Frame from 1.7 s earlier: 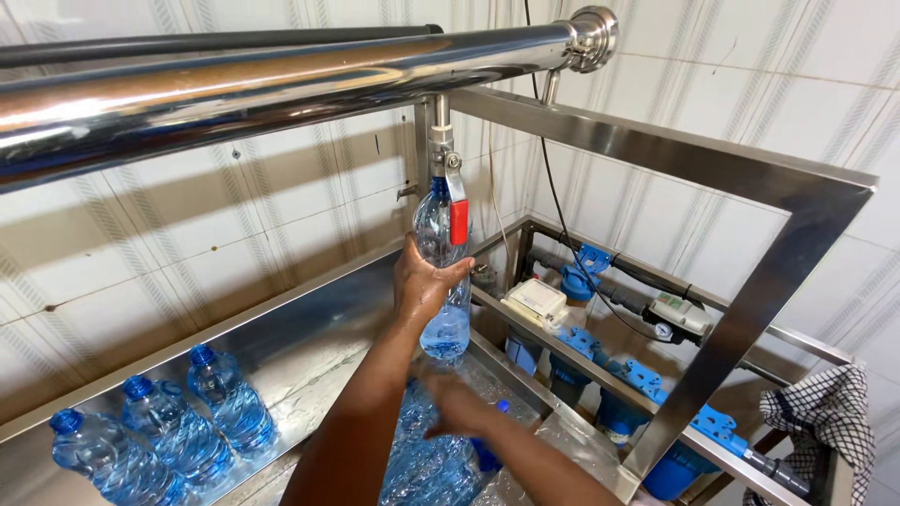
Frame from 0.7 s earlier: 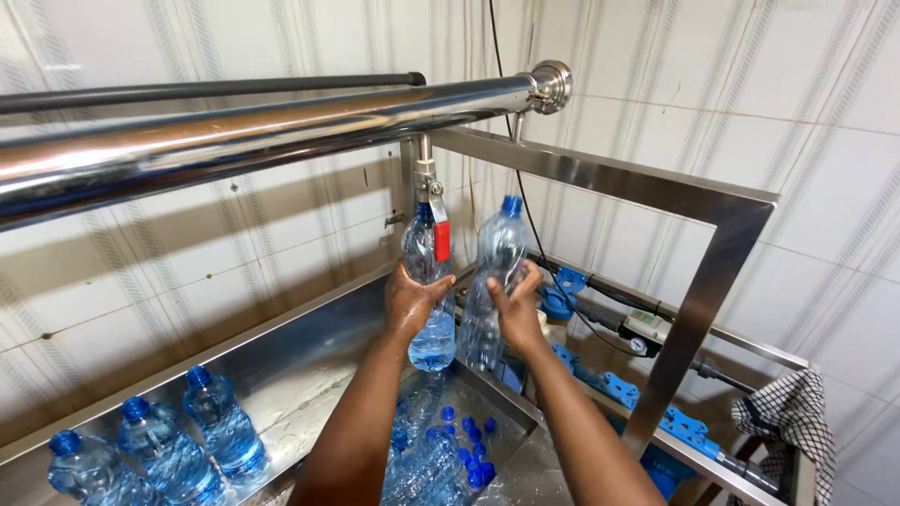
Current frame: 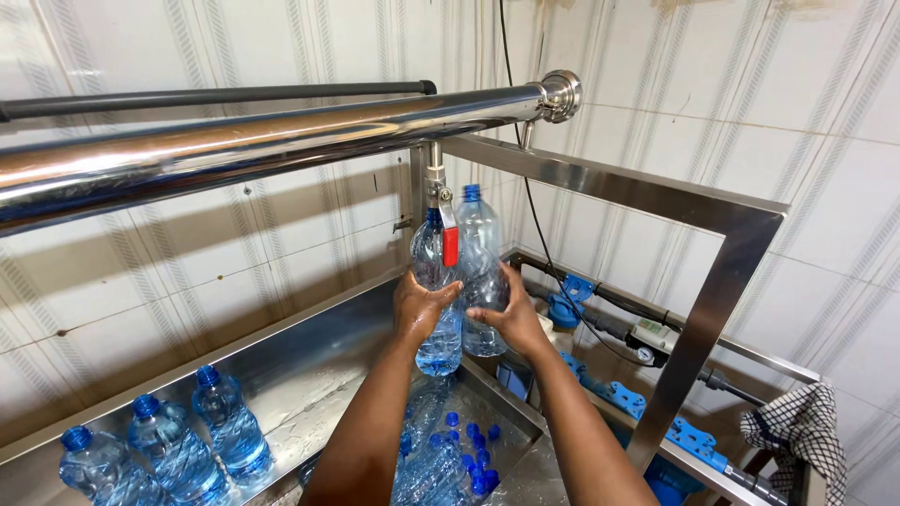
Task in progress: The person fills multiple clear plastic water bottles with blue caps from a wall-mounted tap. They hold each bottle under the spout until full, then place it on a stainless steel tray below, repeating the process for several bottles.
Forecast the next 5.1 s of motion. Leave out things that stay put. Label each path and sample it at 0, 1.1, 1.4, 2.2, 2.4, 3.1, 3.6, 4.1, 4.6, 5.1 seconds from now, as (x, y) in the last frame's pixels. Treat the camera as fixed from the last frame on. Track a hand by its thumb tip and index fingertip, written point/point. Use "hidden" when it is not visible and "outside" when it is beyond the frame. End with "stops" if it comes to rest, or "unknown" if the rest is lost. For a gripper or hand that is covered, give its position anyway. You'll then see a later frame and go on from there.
clear plastic bottle with blue neck: (480, 270) (489, 284) (488, 283) (489, 285) stops
right hand: (464, 310)/(502, 260) (457, 339)/(503, 291) (456, 331)/(503, 293) (461, 332)/(492, 300) (458, 333)/(499, 295) (461, 326)/(492, 297) stops

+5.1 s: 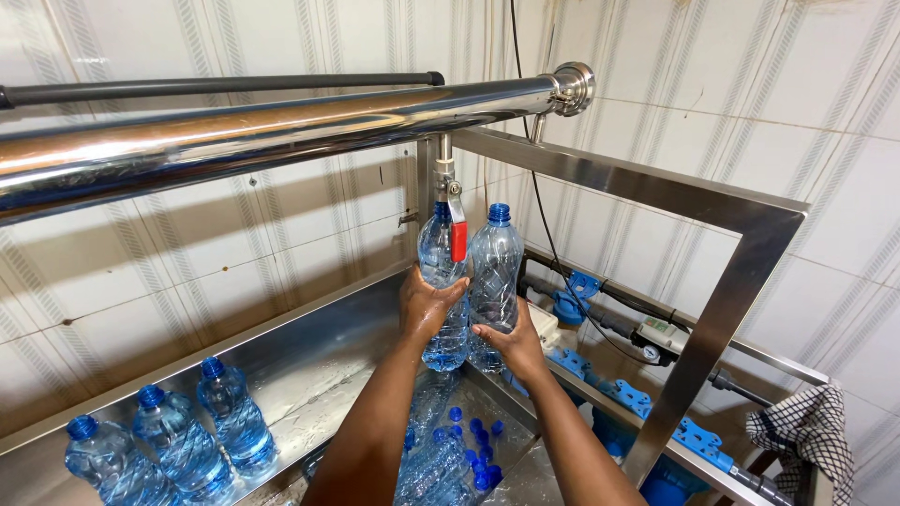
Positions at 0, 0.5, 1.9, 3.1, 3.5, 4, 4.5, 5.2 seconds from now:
clear plastic bottle with blue neck: (444, 288) (445, 288) (309, 366) (275, 397) stops
clear plastic bottle with blue neck: (494, 287) (494, 286) (458, 298) (451, 281) (452, 286) (445, 281) (444, 290) (440, 291)
clear plastic bottle with blue neck: hidden hidden hidden (351, 478) (355, 384) (499, 331) (493, 336) (493, 305)
left hand: (468, 276)/(431, 263) (467, 278)/(430, 263) (333, 370)/(288, 361) (364, 489)/(331, 482) (369, 433)/(350, 397) (463, 334)/(413, 299) (466, 297)/(439, 272) (461, 290)/(429, 270)
right hand: (471, 327)/(500, 294) (469, 328)/(501, 293) (439, 337)/(478, 301) (423, 327)/(459, 293) (430, 350)/(478, 310) (511, 348)/(484, 337) (504, 337)/(484, 342) (469, 349)/(496, 313)

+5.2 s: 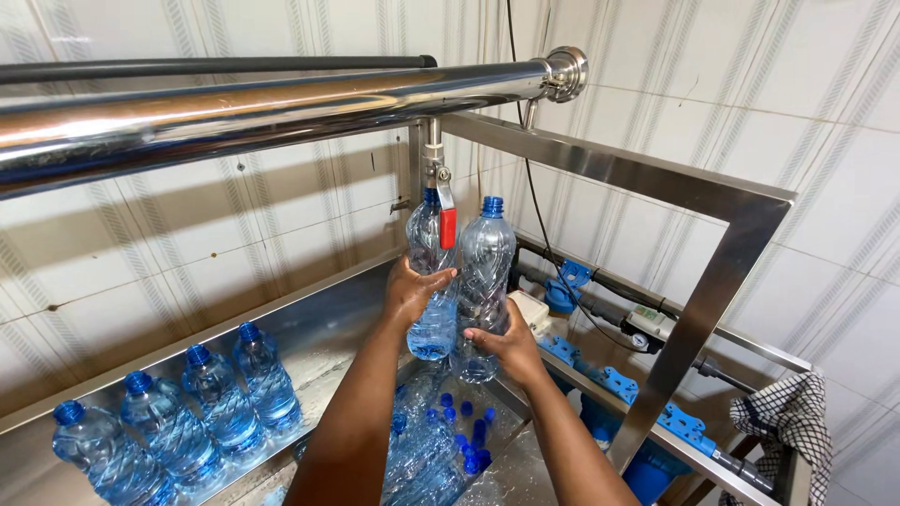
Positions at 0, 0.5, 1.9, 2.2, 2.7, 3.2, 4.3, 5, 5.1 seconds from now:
clear plastic bottle with blue neck: (484, 288) (483, 278) (481, 339) (482, 330) (480, 325) (481, 316) (495, 273) (495, 257) (496, 258)
left hand: (453, 273)/(421, 254) (455, 272)/(422, 253) (458, 277)/(421, 257) (463, 273)/(418, 259) (452, 270)/(424, 253) (438, 258)/(429, 235) (461, 267)/(442, 239) stops
right hand: (460, 330)/(486, 296) (459, 332)/(497, 285) (493, 359)/(459, 351) (492, 347)/(490, 345) (487, 339)/(474, 336) (496, 330)/(471, 319) (480, 318)/(501, 287) (471, 318)/(508, 273) (470, 318)/(508, 272)

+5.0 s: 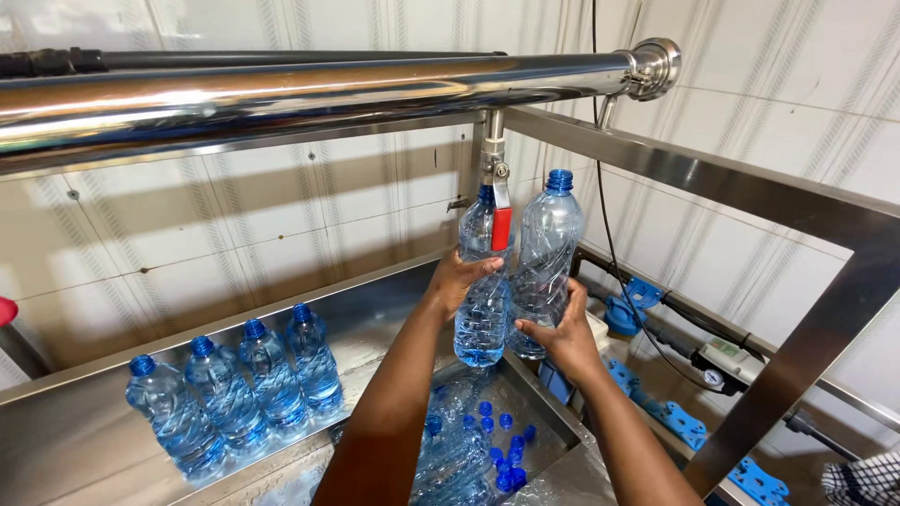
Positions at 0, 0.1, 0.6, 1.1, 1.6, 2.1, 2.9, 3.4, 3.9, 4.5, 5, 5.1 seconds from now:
clear plastic bottle with blue neck: (482, 277) (484, 277) (486, 278) (486, 278) (483, 276) (412, 302) (352, 345) stops
clear plastic bottle with blue neck: (544, 263) (546, 264) (547, 268) (544, 271) (549, 265) (505, 274) (491, 283) (486, 283) stops
clear plastic bottle with blue neck: hidden hidden hidden hidden hidden hidden hidden hidden (395, 347) (540, 325) stops
left hand: (506, 268)/(493, 240) (508, 270)/(493, 240) (511, 270)/(497, 246) (509, 270)/(499, 246) (509, 273)/(492, 253) (439, 301)/(398, 283) (367, 346)/(333, 344) (477, 424)/(453, 396) (420, 403)/(382, 377) (498, 341)/(441, 293) (511, 274)/(470, 250) (510, 273)/(476, 253)
right hand: (512, 323)/(557, 281) (511, 324)/(558, 280) (512, 329)/(557, 284) (515, 316)/(559, 280) (536, 319)/(577, 275) (486, 321)/(524, 273) (459, 336)/(490, 296) (467, 334)/(492, 298) (471, 340)/(497, 301) (556, 350)/(504, 330) (557, 348)/(516, 333) (557, 346)/(512, 332)

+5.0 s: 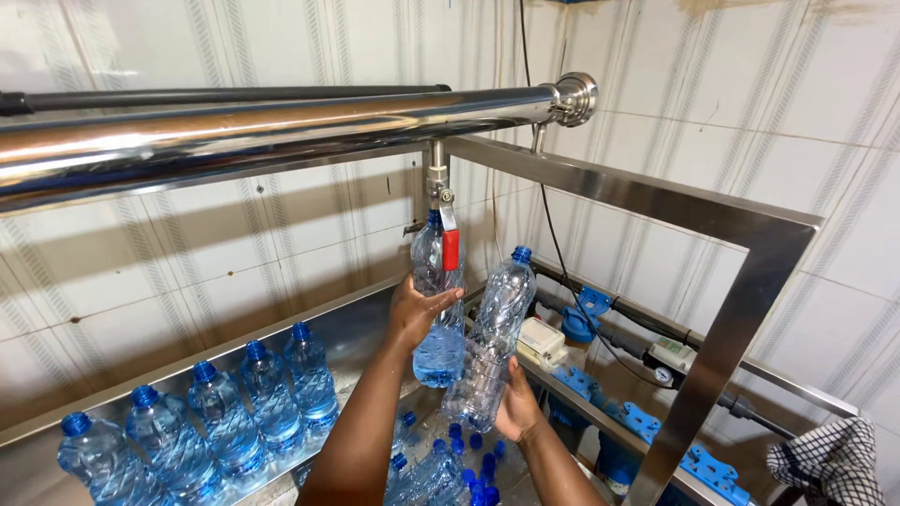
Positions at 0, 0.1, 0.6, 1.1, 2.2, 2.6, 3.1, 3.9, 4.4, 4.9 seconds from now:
clear plastic bottle with blue neck: (492, 339) (492, 337) (492, 328) (492, 306) (492, 306) (492, 306) (492, 317) stops
right hand: (512, 357)/(473, 348) (511, 356)/(469, 347) (494, 357)/(485, 343) (479, 346)/(497, 313) (484, 353)/(503, 311) (481, 353)/(502, 310) (476, 361)/(497, 318) stops

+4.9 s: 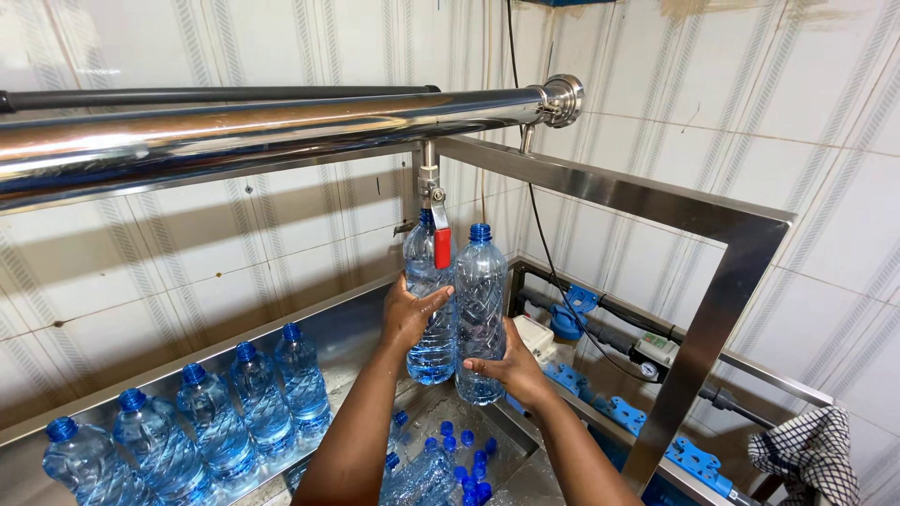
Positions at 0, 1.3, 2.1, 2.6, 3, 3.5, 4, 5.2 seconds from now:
clear plastic bottle with blue neck: (429, 298) (435, 299) (437, 297) (339, 370) outside outside outside hidden
clear plastic bottle with blue neck: (481, 313) (492, 309) (501, 288) (473, 292) (440, 294) (442, 292) (439, 292) (437, 299)
left hand: (450, 287)/(424, 274) (458, 285)/(429, 276) (457, 292)/(427, 277) (367, 383)/(340, 355) outside (34, 503)/(9, 488) outside (378, 466)/(368, 435)
right hand: (465, 360)/(487, 316) (475, 353)/(509, 312) (501, 339)/(538, 297) (458, 337)/(493, 296) (410, 339)/(451, 306) (409, 342)/(454, 308) (407, 349)/(454, 308) (408, 352)/(457, 316)

